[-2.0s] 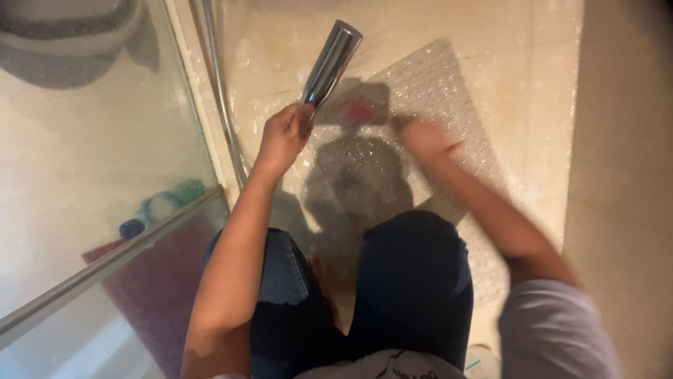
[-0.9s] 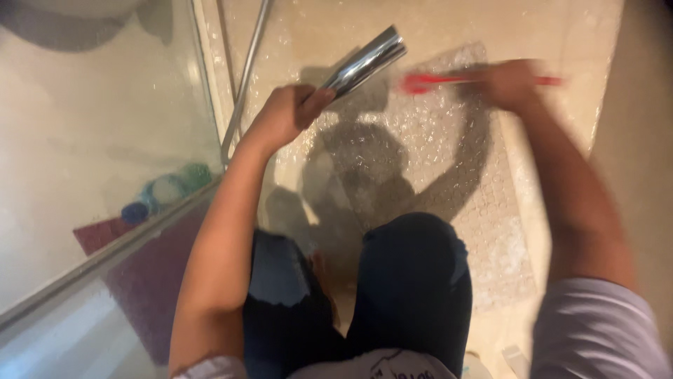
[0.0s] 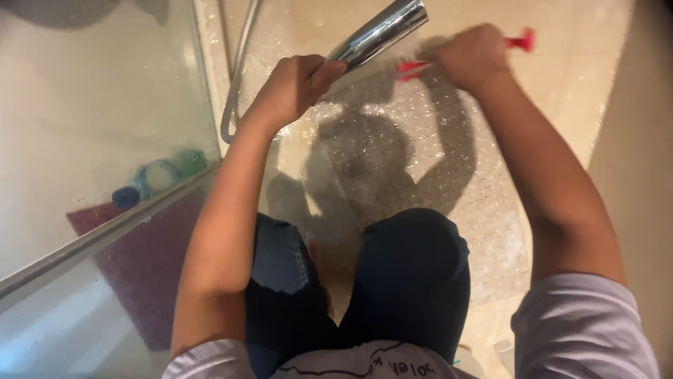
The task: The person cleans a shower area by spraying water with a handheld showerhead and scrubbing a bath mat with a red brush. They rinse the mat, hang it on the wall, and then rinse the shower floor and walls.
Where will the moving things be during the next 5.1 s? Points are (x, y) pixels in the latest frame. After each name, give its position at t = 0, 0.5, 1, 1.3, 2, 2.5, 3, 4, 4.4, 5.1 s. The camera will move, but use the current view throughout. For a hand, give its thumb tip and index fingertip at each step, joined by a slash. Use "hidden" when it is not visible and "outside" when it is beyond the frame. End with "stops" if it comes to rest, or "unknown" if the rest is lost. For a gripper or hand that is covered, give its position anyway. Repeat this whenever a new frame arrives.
chrome handheld showerhead: (375, 37) (370, 20) (349, 15) (363, 29) (379, 47) (388, 61) (394, 73) (372, 62) (367, 55) (357, 52)
red scrub brush: (461, 57) (376, 161) (372, 166) (378, 154) (370, 185) (379, 202) (427, 228) (371, 92) (389, 110) (387, 150)
left hand: (340, 65)/(320, 92) (350, 44)/(325, 72) (333, 39)/(313, 70) (336, 56)/(314, 86) (348, 73)/(322, 99) (352, 83)/(323, 100) (360, 92)/(329, 107) (353, 83)/(327, 98) (350, 75)/(327, 89) (341, 70)/(316, 89)
right hand: (449, 59)/(444, 58) (377, 159)/(363, 137) (359, 167)/(355, 139) (381, 174)/(371, 144) (364, 175)/(356, 153) (376, 204)/(368, 177) (421, 239)/(424, 214) (368, 121)/(373, 96) (394, 120)/(390, 93) (398, 148)/(389, 132)

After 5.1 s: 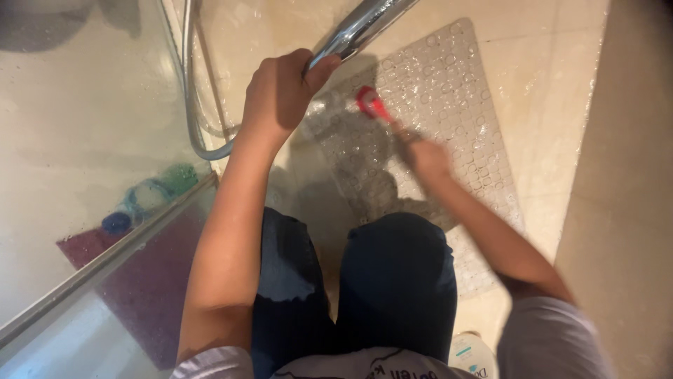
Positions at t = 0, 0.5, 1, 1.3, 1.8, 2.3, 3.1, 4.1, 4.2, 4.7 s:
chrome handheld showerhead: (357, 28) (363, 32) (372, 46) (413, 73) (449, 116) (461, 165) (448, 219) (450, 242) (445, 250) (435, 258)
red scrub brush: (400, 131) (389, 106) (425, 107) (492, 147) (445, 206) (402, 234) (438, 207) (396, 247) (419, 242) (372, 250)
left hand: (338, 54)/(312, 75) (355, 51)/(325, 73) (357, 63)/(325, 81) (379, 94)/(345, 100) (411, 133)/(373, 137) (430, 170)/(402, 156) (426, 210)/(409, 193) (434, 233)/(414, 214) (431, 239)/(410, 220) (422, 244)/(399, 226)
right hand: (411, 129)/(402, 110) (396, 108)/(402, 99) (422, 116)/(421, 112) (473, 148)/(477, 151) (453, 201)/(452, 206) (425, 235)/(429, 227) (415, 223)/(423, 221) (385, 252)/(391, 250) (396, 246)/(397, 246) (370, 251)/(370, 250)

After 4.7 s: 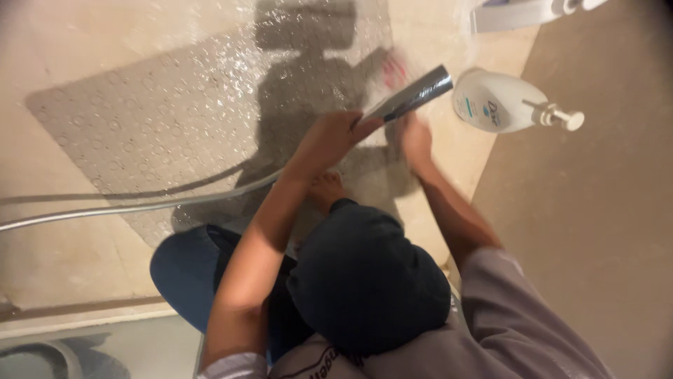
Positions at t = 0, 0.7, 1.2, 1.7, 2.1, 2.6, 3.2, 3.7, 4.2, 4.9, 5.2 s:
chrome handheld showerhead: (407, 98) (406, 104) (400, 106) (401, 95) (398, 101) (386, 98) (345, 83) (328, 74) (292, 69) (99, 116) (39, 130)
red scrub brush: (405, 114) (402, 84) (404, 135) (420, 117) (412, 108) (404, 93) (410, 95) (420, 117) (365, 58) outside (87, 43)
left hand: (380, 122)/(357, 134) (376, 125)/(355, 134) (373, 128)/(356, 138) (369, 124)/(349, 136) (372, 120)/(354, 128) (361, 123)/(345, 131) (323, 112)/(310, 122) (307, 105)/(296, 119) (275, 109)/(267, 125) (103, 160)/(118, 177) (50, 176)/(71, 193)
right hand: (405, 118)/(405, 114) (398, 104)/(401, 85) (405, 161)/(405, 135) (415, 145)/(420, 123) (413, 118)/(415, 113) (403, 103)/(408, 77) (409, 96)/(410, 78) (420, 113)/(423, 90) (356, 73)/(354, 54) outside (99, 49)/(51, 37)

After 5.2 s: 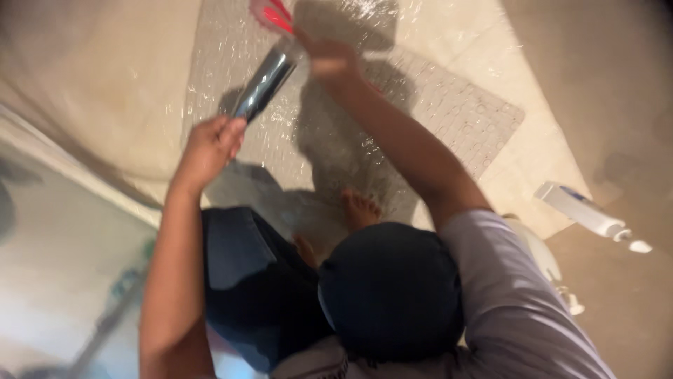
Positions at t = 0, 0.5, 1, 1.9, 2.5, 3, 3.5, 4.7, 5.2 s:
chrome handheld showerhead: (263, 86) (244, 104) (239, 102) (259, 113) (243, 132) (242, 132) (256, 128) (257, 94) (227, 17)
red scrub brush: (316, 49) (360, 129) (400, 147) (316, 138) (361, 148) (401, 158) (389, 130) (349, 102) (357, 80)
left hand: (239, 120)/(234, 140) (225, 130)/(215, 150) (233, 125)/(226, 138) (254, 140)/(253, 149) (239, 152)/(244, 161) (239, 154)/(244, 167) (248, 155)/(253, 159) (252, 128)/(255, 132) (222, 64)/(231, 88)
right hand: (317, 57)/(299, 31) (353, 135)/(336, 118) (397, 146)/(374, 132) (328, 145)/(322, 138) (310, 146)/(306, 141) (403, 162)/(382, 146) (395, 138)/(378, 120) (358, 107)/(351, 83) (359, 73)/(355, 52)

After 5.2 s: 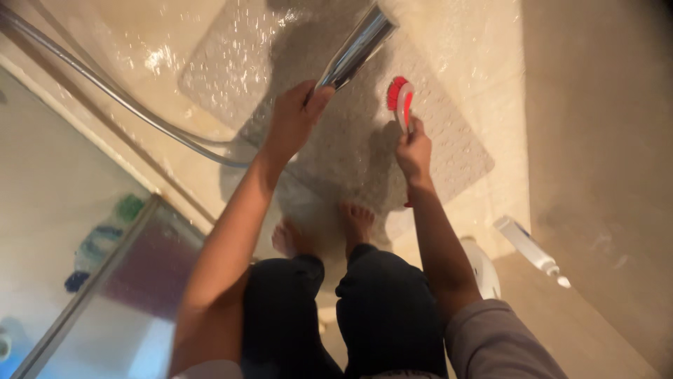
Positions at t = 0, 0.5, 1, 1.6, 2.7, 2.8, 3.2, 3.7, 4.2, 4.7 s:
chrome handheld showerhead: (354, 53) (338, 6) (319, 32) outside (347, 17) (348, 17) outside outside outside outside
red scrub brush: (406, 135) (422, 121) (463, 61) (428, 98) (437, 125) (465, 102) (428, 98) (373, 40) outside outside
left hand: (329, 92)/(318, 111) (312, 58)/(312, 84) (301, 77)/(306, 102) (306, 55)/(312, 81) (321, 63)/(317, 90) (321, 66)/(317, 92) (288, 39)/(293, 69) (198, 28)/(184, 48) outside/(109, 8) outside/(86, 20)
right hand: (411, 130)/(415, 111) (409, 110)/(415, 87) (464, 41)/(471, 35) (416, 93)/(410, 67) (419, 98)/(424, 88) (428, 94)/(436, 79) (403, 78)/(413, 81) (343, 36)/(350, 31) outside outside

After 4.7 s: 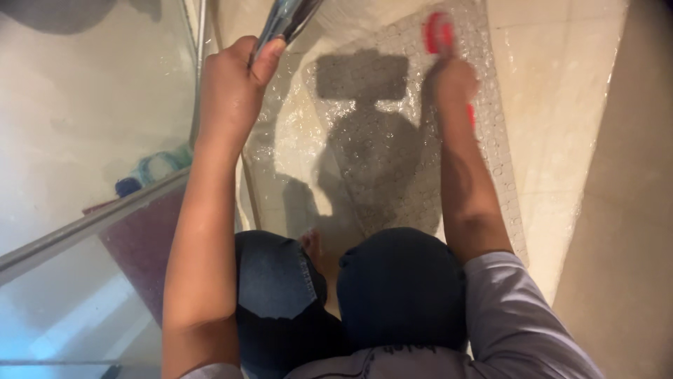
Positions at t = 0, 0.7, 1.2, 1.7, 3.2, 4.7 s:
chrome handheld showerhead: (287, 17) (323, 10) (401, 28) (415, 67) (392, 183) (336, 181)
red scrub brush: (452, 74) (448, 116) (515, 192) (427, 224) (561, 218) (561, 218)
translucent textured bath mat: (415, 142) (415, 142) (415, 142) (415, 142) (415, 142) (391, 140)
left hand: (283, 44)/(262, 70) (318, 34)/(290, 58) (365, 67)/(330, 79) (382, 94)/(353, 101) (413, 135)/(410, 125) (355, 105)/(354, 101)
right hand: (423, 59)/(427, 58) (427, 108)/(428, 109) (499, 182)/(496, 185) (418, 211)/(418, 208) (397, 173)/(377, 183) (356, 171)/(350, 168)

